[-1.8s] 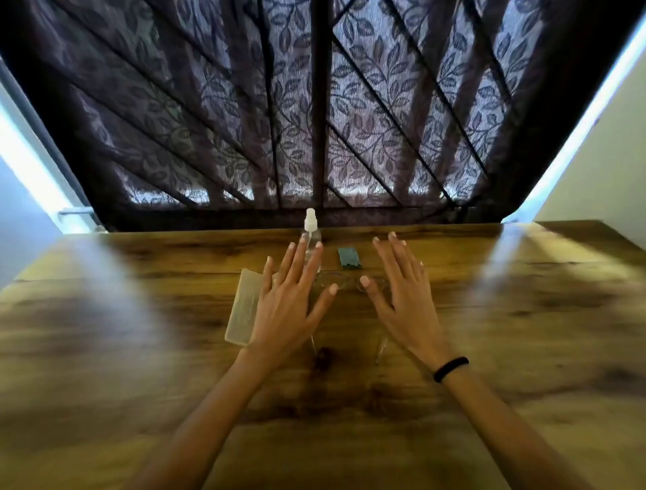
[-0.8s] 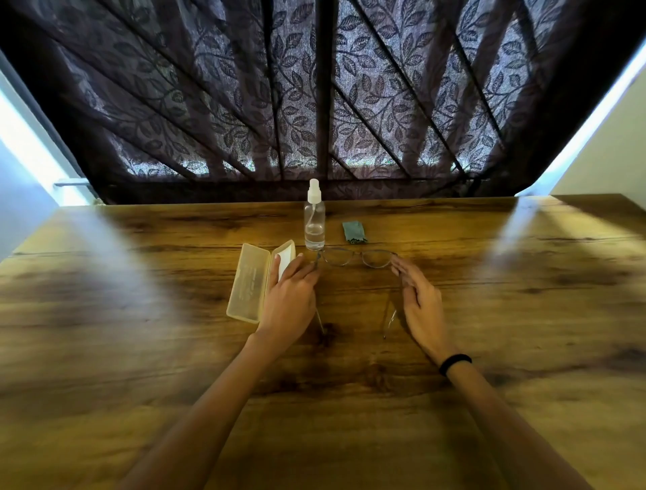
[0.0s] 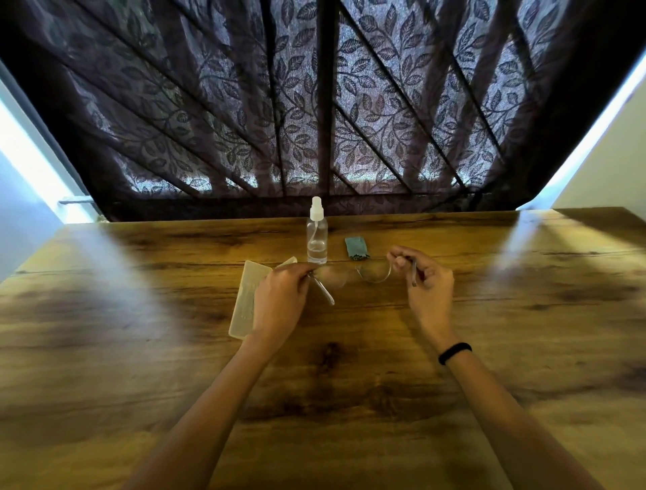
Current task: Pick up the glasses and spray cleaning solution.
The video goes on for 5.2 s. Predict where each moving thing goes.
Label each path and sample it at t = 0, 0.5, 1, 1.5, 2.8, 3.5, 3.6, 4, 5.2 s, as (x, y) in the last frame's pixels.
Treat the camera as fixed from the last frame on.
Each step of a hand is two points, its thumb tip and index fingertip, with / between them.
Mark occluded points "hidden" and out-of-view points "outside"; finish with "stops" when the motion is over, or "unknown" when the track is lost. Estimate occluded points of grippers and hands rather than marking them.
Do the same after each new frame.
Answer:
clear-framed eyeglasses: (353, 270) (307, 254) (276, 250) (301, 233) (344, 208) (341, 211) (342, 212) (343, 214) (354, 224)
clear spray bottle with white nozzle: (317, 233) (317, 233) (314, 233) (379, 245) (390, 234) (420, 255) (419, 261) (421, 268) (422, 269)
left hand: (309, 273)/(316, 260) (253, 258)/(256, 254) (235, 256)/(238, 252) (263, 248)/(262, 243) (303, 219)/(300, 215) (297, 223)/(297, 225) (301, 224)/(300, 225) (302, 225)/(302, 219) (350, 224)/(348, 196)
right hand: (401, 260)/(394, 246) (371, 243)/(374, 225) (305, 222)/(316, 203) (376, 219)/(379, 211) (374, 219)/(380, 183) (403, 229)/(433, 203) (401, 238)/(426, 216) (402, 241)/(429, 226) (357, 210)/(363, 211)

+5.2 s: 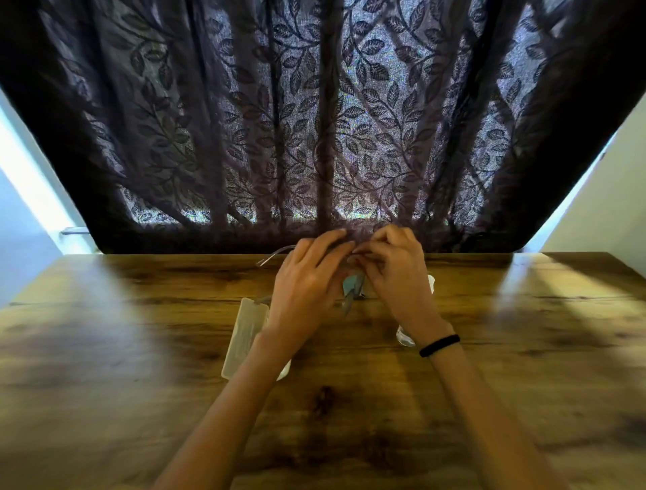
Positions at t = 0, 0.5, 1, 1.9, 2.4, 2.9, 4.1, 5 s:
clear-framed eyeglasses: (351, 269) (368, 284) (361, 252) (365, 246) (361, 247) (359, 248) (352, 247) (350, 252)
clear spray bottle with white nozzle: (416, 313) (416, 313) (416, 313) (408, 288) (422, 278) (428, 283) (417, 301) (417, 301)
left hand: (347, 266)/(346, 240) (346, 263)/(357, 240) (322, 229)/(322, 220) (315, 257)/(317, 245) (309, 258)/(315, 244) (306, 259)/(312, 244) (302, 257)/(299, 237) (300, 257)/(312, 253)
right hand: (353, 253)/(359, 254) (345, 255)/(350, 255) (406, 272)/(415, 254) (389, 256)/(391, 234) (409, 241)/(413, 227) (424, 247)/(438, 230) (384, 259)/(384, 229) (388, 246)/(381, 234)

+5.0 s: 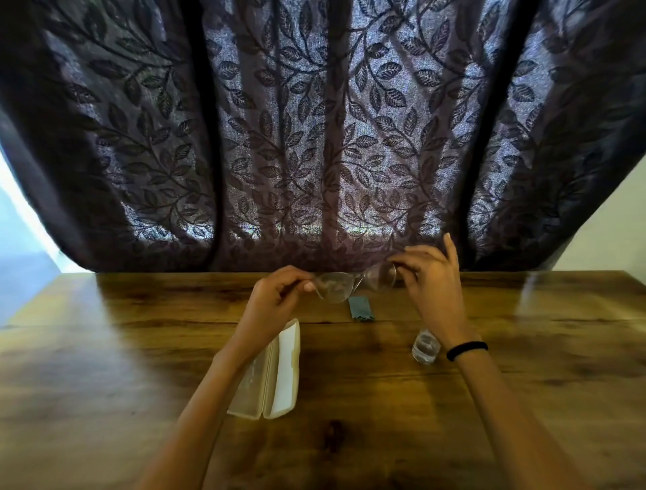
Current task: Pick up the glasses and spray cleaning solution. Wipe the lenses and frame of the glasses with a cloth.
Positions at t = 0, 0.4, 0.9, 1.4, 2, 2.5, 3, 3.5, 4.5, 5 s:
clear-framed eyeglasses: (359, 277) (334, 267) (321, 258) (332, 258) (345, 262) (348, 262) (350, 259) (348, 256) (355, 256) (354, 256)
small teal cleaning cloth: (360, 308) (360, 308) (358, 305) (364, 323) (385, 319) (361, 315) (324, 302) (350, 286) (336, 274) (334, 271)
left hand: (307, 283)/(320, 278) (284, 272)/(295, 264) (273, 264)/(279, 260) (285, 264)/(290, 260) (295, 268)/(304, 264) (295, 270)/(306, 261) (301, 270)/(310, 266) (296, 268)/(308, 262) (307, 266)/(317, 260) (306, 267)/(318, 261)
right hand: (399, 269)/(391, 257) (389, 263)/(384, 248) (367, 311)/(365, 308) (376, 294)/(372, 297) (380, 278)/(385, 283) (380, 274)/(379, 281) (339, 266)/(335, 260) (354, 275)/(346, 251) (336, 277)/(359, 230) (328, 282)/(350, 235)

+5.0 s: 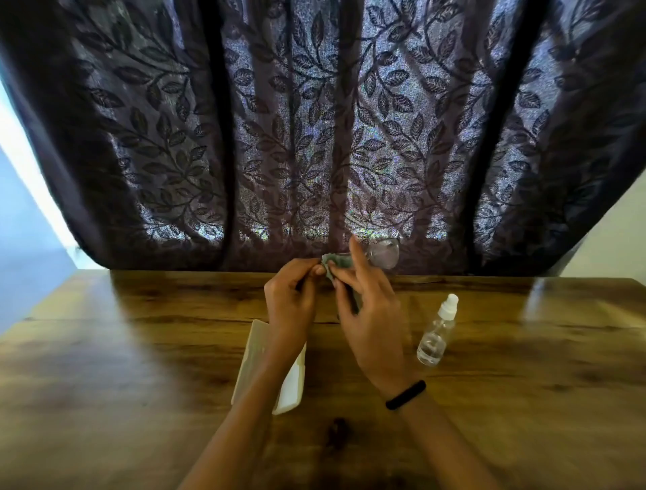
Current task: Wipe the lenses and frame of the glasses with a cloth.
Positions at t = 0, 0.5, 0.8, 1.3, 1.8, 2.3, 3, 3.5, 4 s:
small teal cleaning cloth: (341, 271) (359, 274) (337, 275) (359, 272) (354, 275) (333, 273) (392, 278) (367, 279) (362, 276)
left hand: (314, 266)/(325, 262) (309, 263)/(319, 258) (312, 264)/(322, 257) (308, 265)/(317, 257) (311, 264)/(320, 258) (301, 267)/(313, 258) (304, 266)/(314, 260) stops
right hand: (335, 282)/(356, 236) (360, 283)/(384, 239) (335, 279)/(357, 233) (361, 262)/(385, 217) (355, 265)/(381, 222) (330, 281)/(341, 237) (399, 245)/(395, 229) (375, 260)/(369, 246) (362, 262)/(355, 246)

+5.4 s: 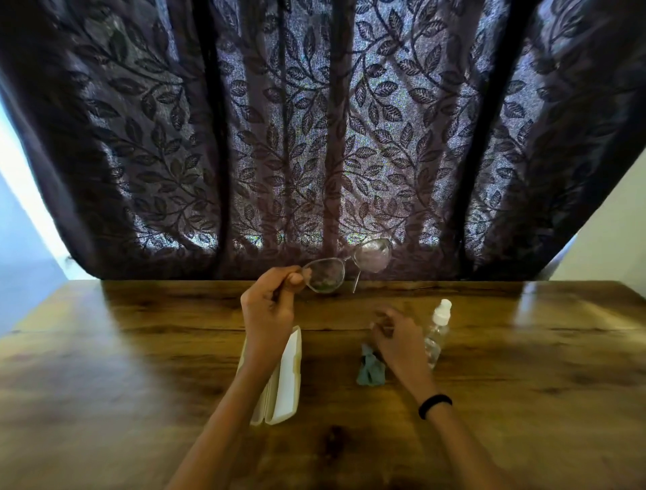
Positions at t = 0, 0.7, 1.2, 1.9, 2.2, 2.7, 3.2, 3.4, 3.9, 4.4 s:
clear-framed eyeglasses: (349, 262) (319, 270) (341, 280) (321, 278) (331, 277) (335, 278) (333, 272) (332, 274) (328, 271) (329, 268)
small teal cleaning cloth: (370, 368) (370, 368) (370, 368) (370, 368) (367, 369) (339, 276) (315, 290) (319, 296) (314, 282) (321, 275)
left hand: (297, 275)/(305, 269) (280, 273)/(283, 263) (329, 275)/(333, 263) (303, 282)/(298, 271) (300, 282)/(295, 265) (298, 285)/(304, 267) (294, 283)/(299, 266) (287, 281)/(289, 261) (291, 275)/(287, 258) (293, 276)/(289, 258)
right hand: (372, 322)/(370, 306) (381, 267)/(380, 260) (367, 279)/(363, 270) (342, 346)/(348, 329) (363, 368)/(355, 343) (331, 282)/(333, 253) (329, 296)/(305, 277) (342, 305)/(313, 288) (332, 304)/(300, 268) (340, 305)/(317, 259)

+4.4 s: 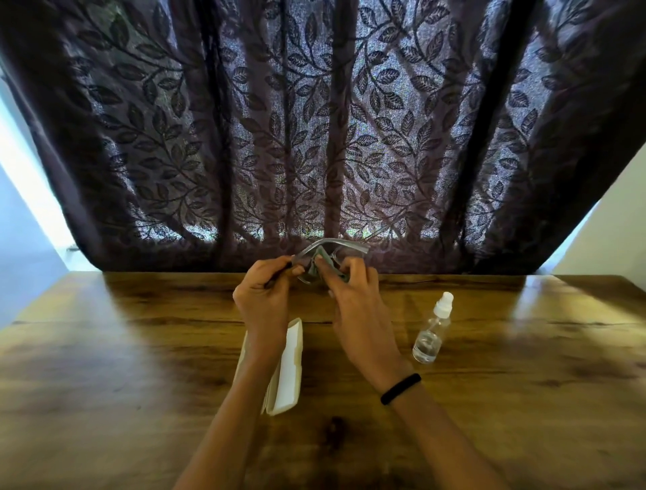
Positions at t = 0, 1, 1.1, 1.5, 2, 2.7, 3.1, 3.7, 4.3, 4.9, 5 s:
small teal cleaning cloth: (323, 267) (319, 257) (321, 257) (318, 284) (363, 261) (360, 253) (359, 260) (359, 250) (353, 281) (348, 285) (342, 276)
left hand: (294, 268)/(290, 250) (293, 262)/(287, 245) (293, 262)/(287, 245) (288, 261)/(284, 247) (293, 261)/(286, 244) (288, 258)/(285, 243) (281, 257)/(275, 241) (291, 261)/(288, 248) (285, 259)/(281, 243) (304, 262)/(306, 246) (307, 267)/(310, 247)
right hand: (341, 297)/(318, 251) (329, 294)/(313, 245) (335, 296)/(319, 247) (315, 296)/(305, 269) (360, 263)/(360, 238) (366, 272)/(346, 242) (370, 282)/(349, 252) (371, 280)/(357, 238) (348, 295)/(352, 253) (346, 290)/(343, 271) (338, 285)/(338, 272)

